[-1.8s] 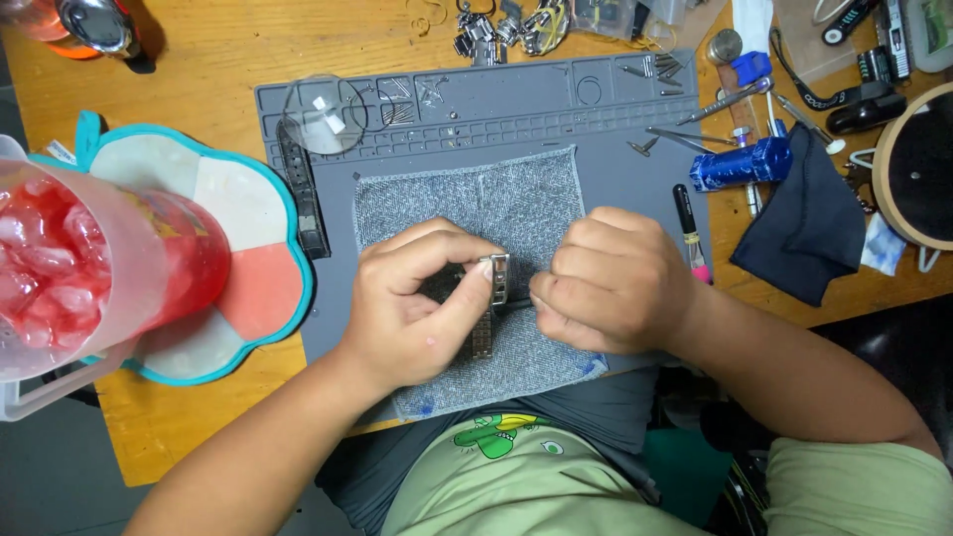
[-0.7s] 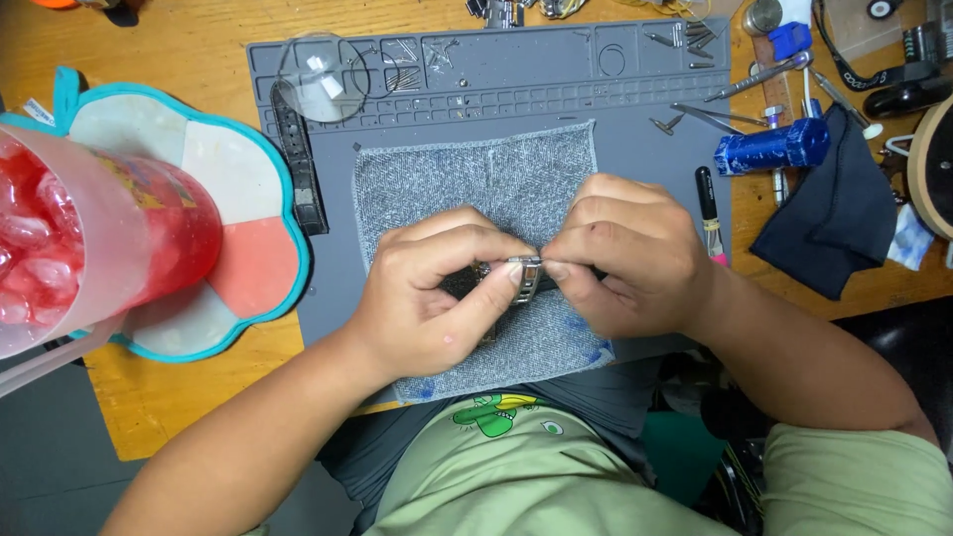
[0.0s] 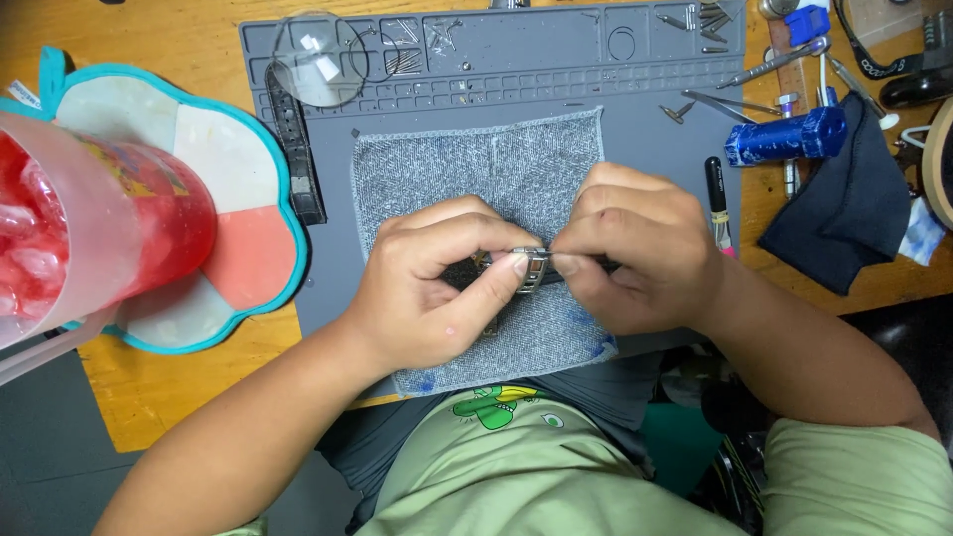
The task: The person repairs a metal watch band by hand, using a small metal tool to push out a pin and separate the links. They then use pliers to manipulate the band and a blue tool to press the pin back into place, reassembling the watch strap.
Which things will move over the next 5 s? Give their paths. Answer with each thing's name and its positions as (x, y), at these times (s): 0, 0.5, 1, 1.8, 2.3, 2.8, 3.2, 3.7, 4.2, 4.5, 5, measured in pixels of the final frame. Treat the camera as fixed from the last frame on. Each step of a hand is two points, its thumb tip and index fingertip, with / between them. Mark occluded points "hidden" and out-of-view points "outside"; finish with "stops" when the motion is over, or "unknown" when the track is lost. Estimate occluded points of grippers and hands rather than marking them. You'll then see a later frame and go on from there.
silver metal-band watch: (524, 271) (516, 256) (531, 258) (554, 265) (537, 258) (542, 265) (530, 257) (536, 257) (535, 254) (538, 264) (513, 291)
thin metal link pin: hidden hidden (562, 233) (557, 243) hidden hidden hidden hidden hidden hidden (524, 250)
left hand: (524, 258)/(537, 252) (513, 245)/(513, 229) (542, 276)/(555, 232) (556, 275)/(560, 241) (522, 256)/(550, 223) (527, 265)/(548, 237) (545, 264)/(548, 254) (546, 267)/(552, 254) (544, 260)/(542, 265) (549, 260)/(543, 259) (522, 265)/(509, 280)
right hand: (562, 253)/(560, 262) (532, 261)/(551, 247) (567, 275)/(565, 255) (582, 278)/(572, 269) (570, 251)/(569, 216) (575, 242)/(567, 249) (567, 247)/(563, 250) (568, 244)/(568, 253) (568, 242)/(568, 252) (569, 246)/(571, 256) (786, 128)/(762, 112)

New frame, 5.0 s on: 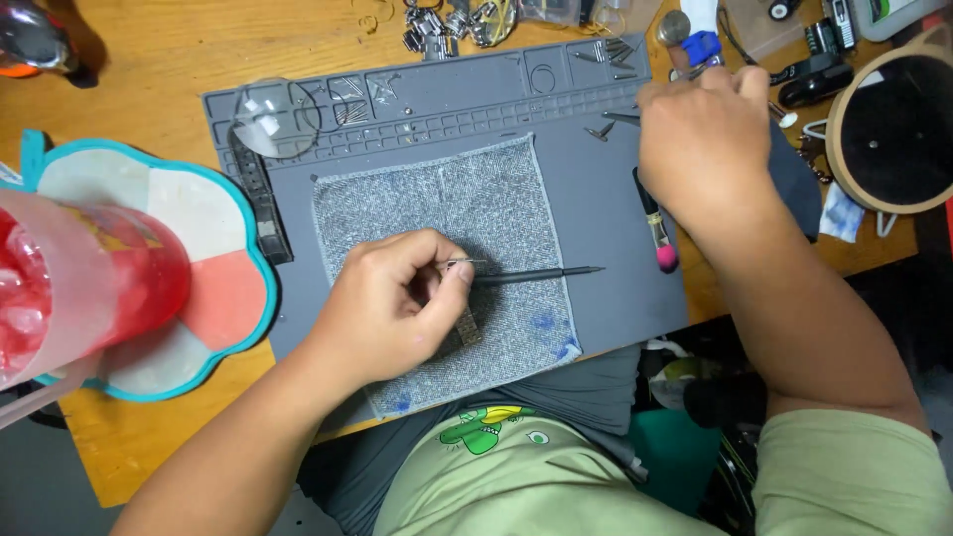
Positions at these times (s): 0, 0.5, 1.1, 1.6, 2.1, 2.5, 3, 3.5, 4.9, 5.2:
metal tweezers: (621, 118) (623, 115) (522, 231) (544, 255) (548, 258) (556, 258) (568, 264) (583, 284) (538, 337) (610, 259)
left hand: (463, 274)/(454, 289) (464, 277)/(456, 293) (459, 254)/(461, 270) (458, 255)/(460, 272) (456, 253)/(460, 270) (462, 258)/(464, 272) (466, 262)/(466, 281) (456, 251)/(458, 276) (467, 258)/(455, 293) (453, 242)/(443, 271)
right hand: (693, 136)/(672, 125) (680, 125)/(662, 108) (517, 239)/(514, 220) (523, 267)/(526, 249) (522, 263)/(528, 247) (528, 260)/(540, 245) (535, 269)/(549, 253) (548, 277)/(572, 255) (525, 320)/(531, 315) (565, 255)/(579, 240)

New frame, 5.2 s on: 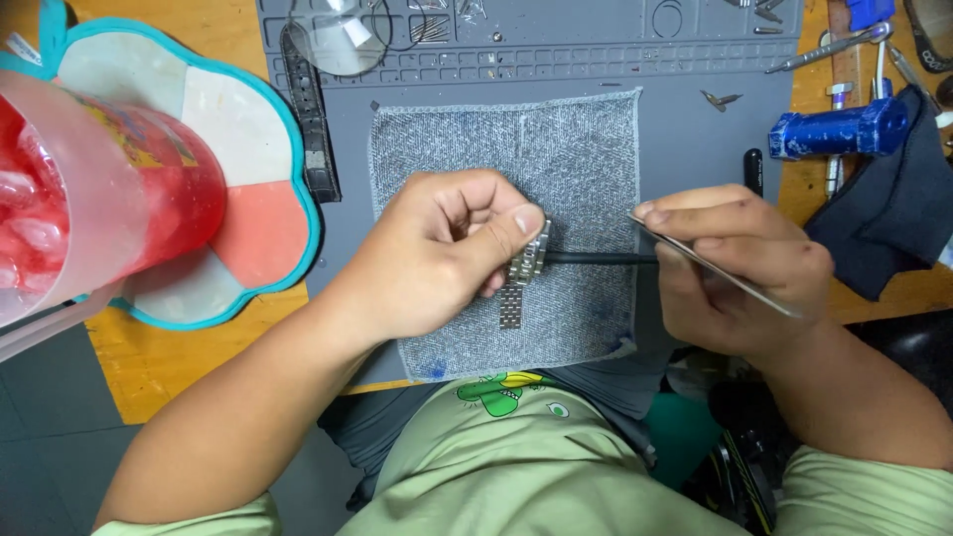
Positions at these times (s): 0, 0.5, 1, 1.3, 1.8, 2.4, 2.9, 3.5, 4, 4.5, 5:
silver metal-band watch: (524, 268) (536, 275) (548, 268) (548, 277) (578, 277) (580, 282) (574, 291) (551, 291) (542, 284) (511, 263) (526, 216)
metal tweezers: (715, 265) (652, 238) (617, 302) (612, 287) (631, 183) stops
yellow-handled pliers: hidden hidden hidden hidden hidden outside outside outside (901, 261) (589, 216) (606, 227)
thin metal link pin: hidden (568, 231) hidden hidden hidden hidden hidden hidden hidden (533, 208) (539, 208)
left hand: (535, 218)/(517, 251) (551, 241)/(542, 260) (554, 262)/(573, 264) (555, 252)/(569, 252) (556, 250)/(551, 261) (567, 261)/(566, 263) (574, 271)/(573, 270) (562, 261)/(553, 275) (553, 240)/(545, 263) (513, 208)/(502, 238) (527, 214)/(503, 242)
right hand: (666, 253)/(702, 246) (606, 239)/(613, 214) (591, 256)/(589, 260) (589, 247)/(592, 257) (860, 240)/(838, 222) outside outside outside (939, 345)/(881, 331) (635, 226)/(599, 259) (633, 253)/(635, 274)

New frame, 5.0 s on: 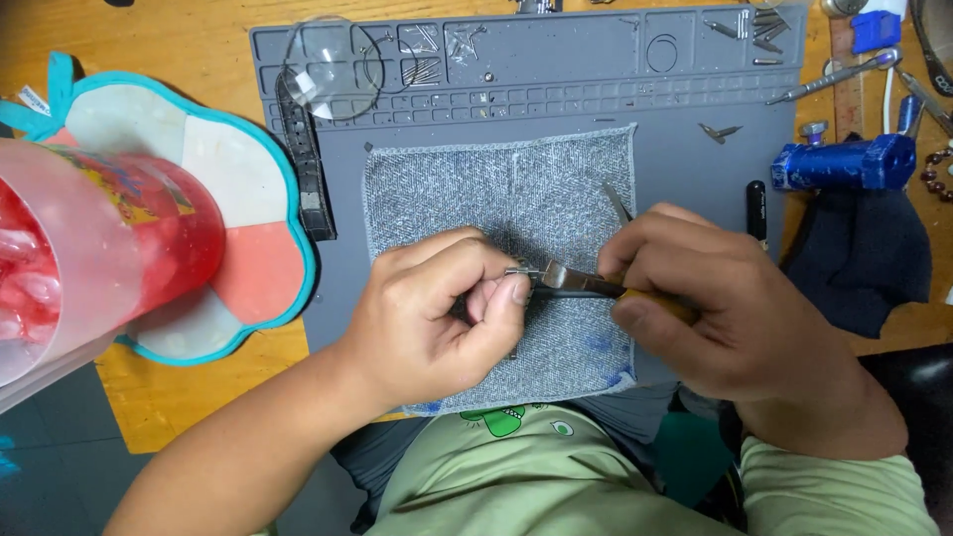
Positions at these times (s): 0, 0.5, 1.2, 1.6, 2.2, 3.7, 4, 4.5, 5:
silver metal-band watch: (520, 280) (518, 274) (539, 326) (551, 318) (502, 314) (481, 310) (473, 314) (477, 330) (519, 331)
yellow-handled pliers: (603, 286) (603, 273) (641, 314) (662, 325) (767, 296) (652, 264) (629, 311) (629, 311) hidden
short metal watch band piece: hidden hidden hidden hidden hidden (442, 378) (442, 378) (487, 403) (554, 284)
thin metal link pin: (533, 272) (534, 271) (574, 298) (597, 301) hidden hidden hidden hidden hidden
left hand: (520, 279)/(497, 305) (516, 274)/(487, 303) (549, 302)/(545, 321) (535, 324)/(571, 320) (514, 277)/(533, 283) (491, 250)/(513, 260) (480, 249)/(501, 266) (495, 266)/(533, 244) (518, 312)/(555, 244)
right hand: (630, 316)/(634, 333) (620, 313)/(646, 296) (651, 344)/(701, 347) (675, 352)/(711, 351) (754, 315)/(798, 332) (660, 283)/(697, 278) (491, 379)/(485, 371) (492, 406)/(479, 392) (561, 284)/(546, 266)

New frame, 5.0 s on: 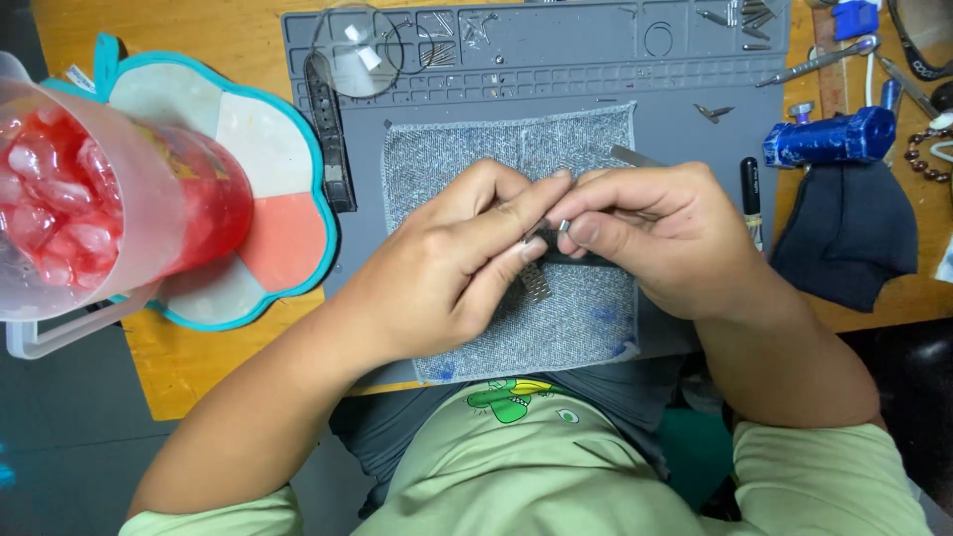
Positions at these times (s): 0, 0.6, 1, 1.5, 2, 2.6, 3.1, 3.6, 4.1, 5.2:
silver metal-band watch: (535, 261) (542, 242) (544, 250) (550, 247) (558, 251) (564, 250) (564, 252) (556, 248) (556, 253) (566, 268)
short metal watch band piece: (564, 228) (566, 240) (563, 254) (566, 255) (579, 252) (588, 254) (612, 228) (622, 232) (623, 236) (611, 242)
left hand: (534, 245)/(568, 176) (566, 276)/(566, 225) (568, 281)/(573, 237) (570, 288)/(577, 236) (577, 280)/(585, 235) (579, 276)/(585, 235) (580, 281)/(586, 236) (577, 276)/(584, 230) (579, 281)/(587, 243) (574, 291)/(572, 255)
right hand: (571, 229)/(556, 214) (574, 247)/(572, 227) (572, 263)/(573, 227) (576, 262)/(571, 213) (583, 248)/(564, 193) (600, 251)/(565, 196) (582, 253)/(565, 209) (588, 261)/(558, 217) (584, 252)/(582, 255) (577, 261)/(572, 228)

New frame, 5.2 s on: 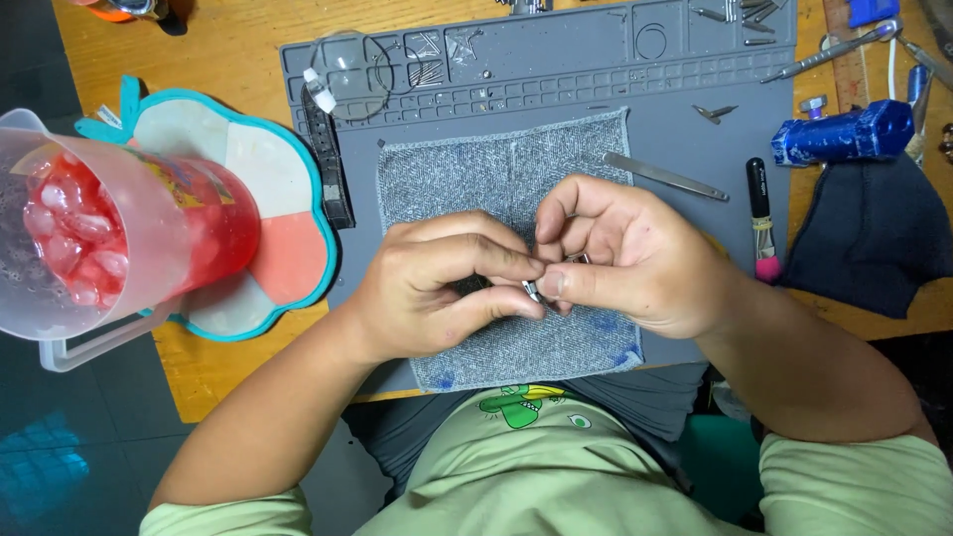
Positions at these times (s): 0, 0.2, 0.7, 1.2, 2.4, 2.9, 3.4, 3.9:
silver metal-band watch: (529, 289) (534, 284) (538, 278) (537, 257) (514, 263) stops
short metal watch band piece: (578, 261) (578, 254) (575, 236) hidden hidden hidden hidden hidden
left hand: (538, 312)/(534, 277) (534, 294)/(541, 263) (531, 285)/(536, 283) (512, 288)/(515, 285) (498, 255)/(503, 240) (499, 252)/(500, 236) (498, 252)/(501, 236) (504, 257)/(509, 241)
right hand: (546, 280)/(542, 247) (551, 277)/(542, 229) (559, 258)/(536, 186) (598, 195)/(590, 178) (561, 197)/(554, 192) (533, 263)/(551, 249) (534, 259)/(557, 261) (535, 260)/(558, 269)

